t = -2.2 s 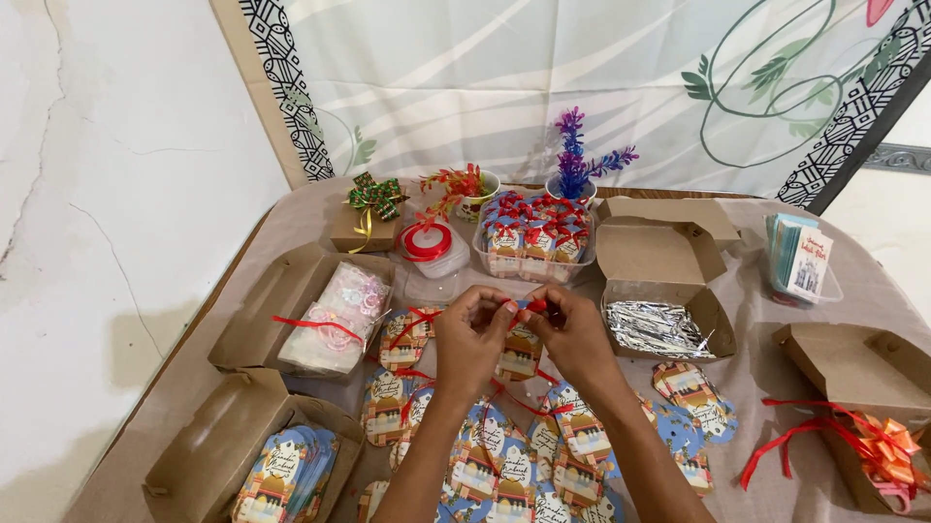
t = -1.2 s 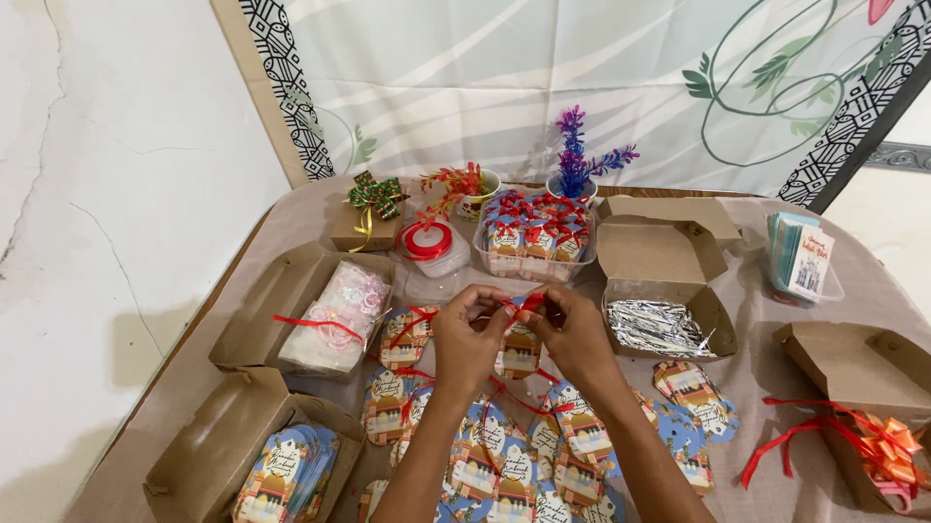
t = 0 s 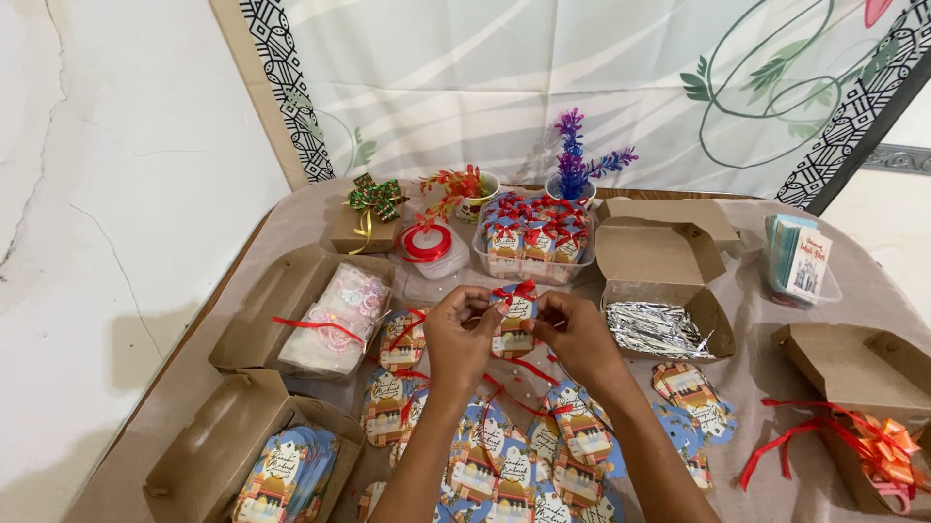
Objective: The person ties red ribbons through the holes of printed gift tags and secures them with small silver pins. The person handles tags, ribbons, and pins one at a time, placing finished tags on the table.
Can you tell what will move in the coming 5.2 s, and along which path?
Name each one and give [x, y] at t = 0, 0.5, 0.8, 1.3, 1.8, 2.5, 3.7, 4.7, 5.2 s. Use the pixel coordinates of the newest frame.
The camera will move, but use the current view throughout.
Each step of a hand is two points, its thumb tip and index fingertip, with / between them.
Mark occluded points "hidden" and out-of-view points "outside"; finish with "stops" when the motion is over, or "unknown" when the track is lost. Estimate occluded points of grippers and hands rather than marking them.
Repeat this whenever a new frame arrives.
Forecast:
printed gift tag with red bow: [514, 321] [517, 311] [508, 308] [576, 235] [558, 230] [552, 237] stops
left hand: [505, 306]/[494, 300] [509, 332]/[500, 328] [510, 324]/[495, 331] [486, 328]/[487, 331] [496, 321]/[493, 325] [494, 328]/[495, 327] [484, 325]/[489, 304] [478, 334]/[478, 323] [476, 332]/[477, 325]
right hand: [525, 329]/[530, 325] [535, 321]/[543, 321] [522, 313]/[538, 321] [587, 247]/[590, 245] [574, 238]/[575, 239] [591, 245]/[591, 240] [533, 342]/[527, 334] [665, 332]/[665, 323] [692, 310]/[686, 303]

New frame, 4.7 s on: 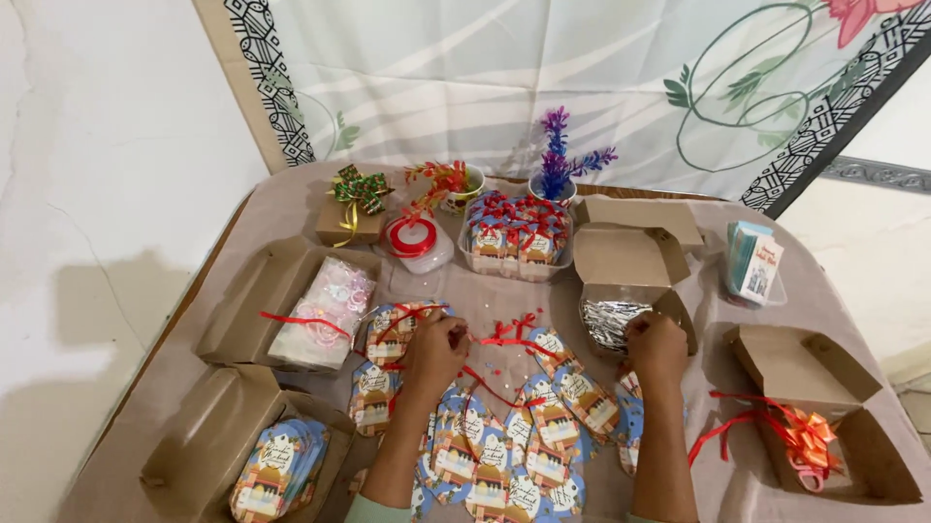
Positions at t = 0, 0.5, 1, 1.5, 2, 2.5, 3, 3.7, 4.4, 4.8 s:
small red ribbon bow: [463, 336] [460, 330] [459, 323] [470, 322] [477, 323] [478, 326] [490, 330] stops
silver twist pin: hidden [635, 294] [634, 307] [522, 320] [488, 320] [485, 316] [485, 317] [484, 318] [479, 315] [368, 317]
left hand: [467, 339]/[466, 328] [465, 335]/[465, 329] [466, 328]/[462, 321] [477, 329]/[472, 318] [480, 328]/[475, 315] [481, 330]/[475, 317] [490, 336]/[488, 326] [491, 334]/[488, 329] [480, 327]/[481, 323] [464, 334]/[470, 319]
right hand: [632, 333]/[632, 325] [656, 319]/[652, 311] [645, 310]/[644, 312] [533, 326]/[530, 308] [501, 344]/[496, 336] [499, 334]/[496, 332] [497, 337]/[493, 334] [500, 333]/[496, 332] [498, 328]/[497, 327] [385, 323]/[384, 318]

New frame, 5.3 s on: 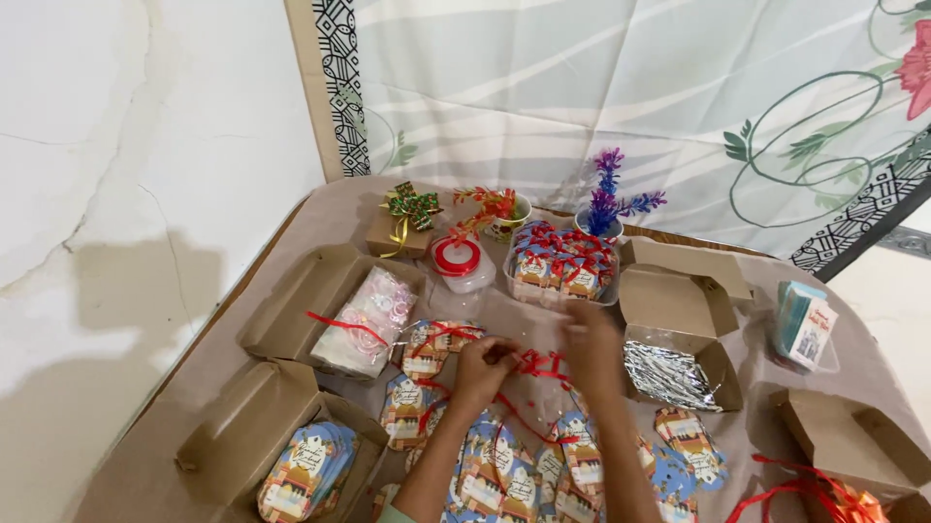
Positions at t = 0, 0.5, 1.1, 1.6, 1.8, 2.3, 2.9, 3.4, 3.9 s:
silver twist pin: hidden hidden [674, 338] [660, 339] [582, 344] [522, 348] stops
right hand: [565, 324]/[561, 307] [662, 368]/[661, 361] [689, 352]/[685, 346] [667, 344]/[670, 345] [593, 354]/[591, 352] [523, 351]/[521, 359] stops

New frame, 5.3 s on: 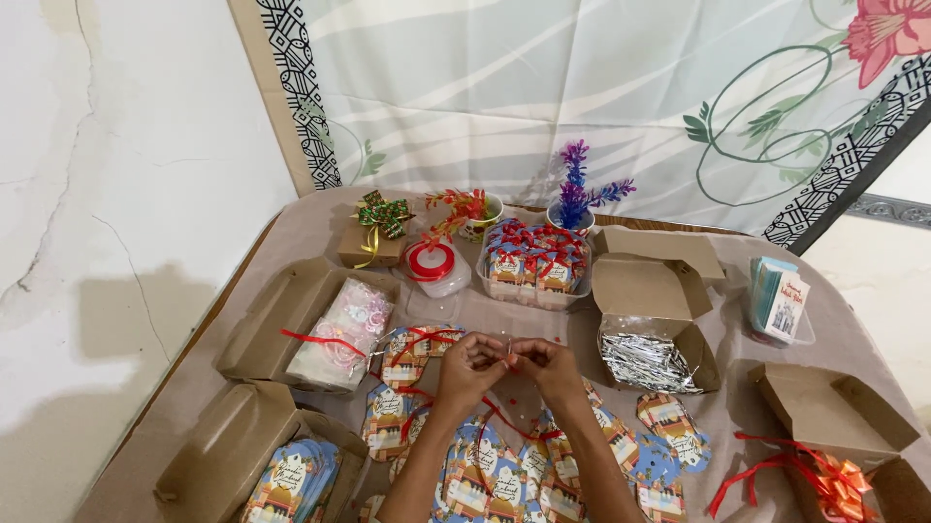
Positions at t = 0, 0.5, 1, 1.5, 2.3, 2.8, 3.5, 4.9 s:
left hand: [509, 362]/[502, 345] [515, 366]/[505, 343] [516, 366]/[504, 342] [514, 365]/[501, 341] [507, 359]/[493, 341] [503, 366]/[486, 325] [476, 453]/[468, 432] [456, 345]/[460, 325]

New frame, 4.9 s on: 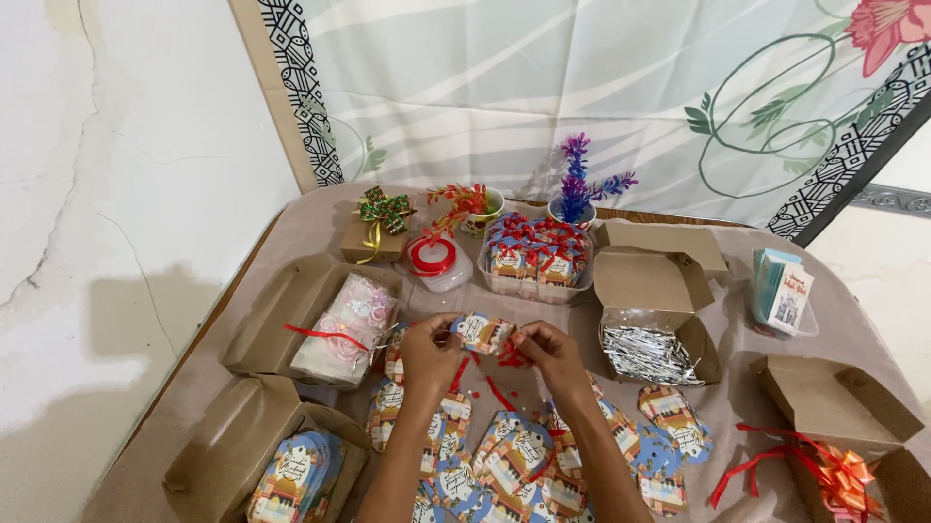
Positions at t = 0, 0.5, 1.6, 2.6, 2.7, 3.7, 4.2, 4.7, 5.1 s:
printed blue gift tag: [482, 334] [498, 332] [494, 350] [498, 353] [499, 353] [501, 368] stops
left hand: [457, 339]/[462, 319] [494, 341]/[499, 328] [500, 345]/[513, 335] [496, 338]/[509, 328] [496, 338]/[508, 328] [498, 348]/[502, 324] [500, 348]/[502, 322] [502, 350]/[509, 324] [504, 350]/[508, 326]
right hand: [515, 336]/[515, 340] [497, 344]/[494, 347] [511, 348]/[503, 344] [509, 341]/[509, 334] [507, 339]/[510, 331] [504, 341]/[501, 324] [505, 344]/[499, 330] stops

